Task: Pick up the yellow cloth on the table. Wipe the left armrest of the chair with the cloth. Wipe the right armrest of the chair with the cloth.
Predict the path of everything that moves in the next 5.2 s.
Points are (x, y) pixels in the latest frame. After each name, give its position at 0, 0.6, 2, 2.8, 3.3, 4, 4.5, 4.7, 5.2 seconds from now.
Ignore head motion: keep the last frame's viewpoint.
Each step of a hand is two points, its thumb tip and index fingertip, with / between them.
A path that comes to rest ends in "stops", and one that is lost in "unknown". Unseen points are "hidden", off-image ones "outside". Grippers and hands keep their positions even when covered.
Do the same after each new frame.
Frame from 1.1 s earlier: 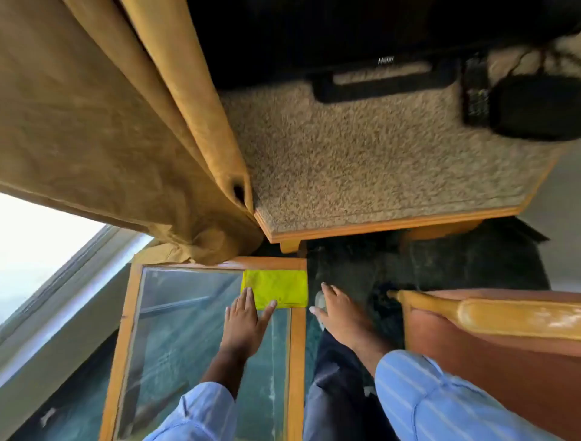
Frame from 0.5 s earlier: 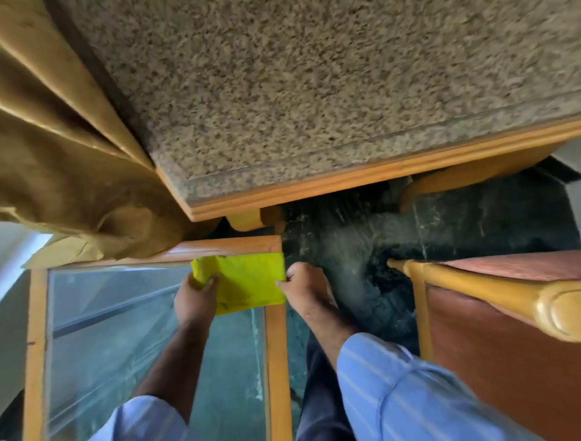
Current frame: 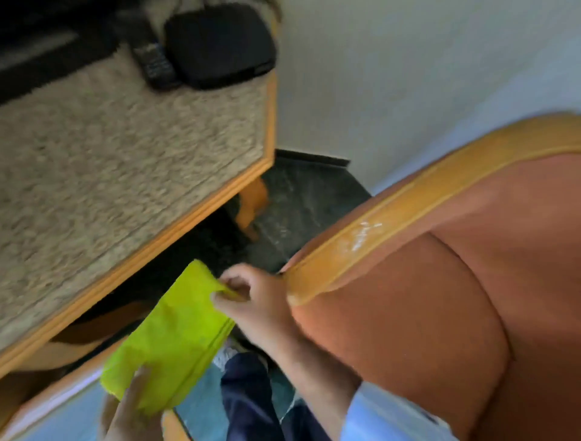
yellow cloth: (172, 336) (382, 215) (316, 266) (388, 219) (539, 285) outside outside outside outside
left hand: (164, 348)/(166, 330) (357, 240)/(335, 248) (354, 276)/(357, 233) (412, 176)/(393, 173) outside/(564, 229) outside outside outside outside
right hand: (223, 293)/(227, 282) (417, 193)/(420, 183) (442, 157)/(439, 138) (383, 236)/(392, 240) (495, 331)/(508, 329) outside outside outside outside

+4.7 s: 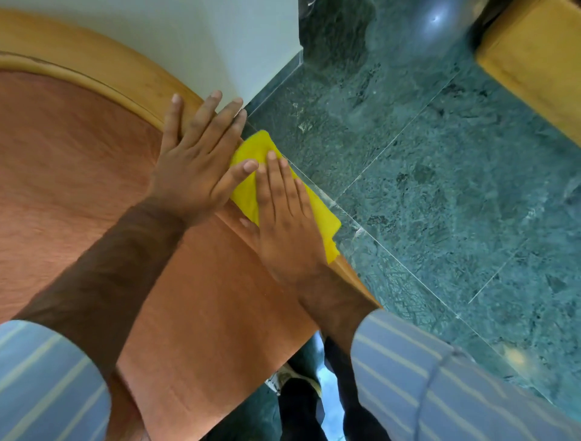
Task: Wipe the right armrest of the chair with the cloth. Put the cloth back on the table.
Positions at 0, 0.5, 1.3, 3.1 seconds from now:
yellow cloth: (283, 197) (353, 285) (294, 220) outside
left hand: (247, 155)/(236, 111) (253, 158)/(238, 110) (263, 169)/(237, 114) outside
right hand: (243, 210)/(269, 169) (335, 316)/(346, 270) (252, 234)/(282, 186) outside

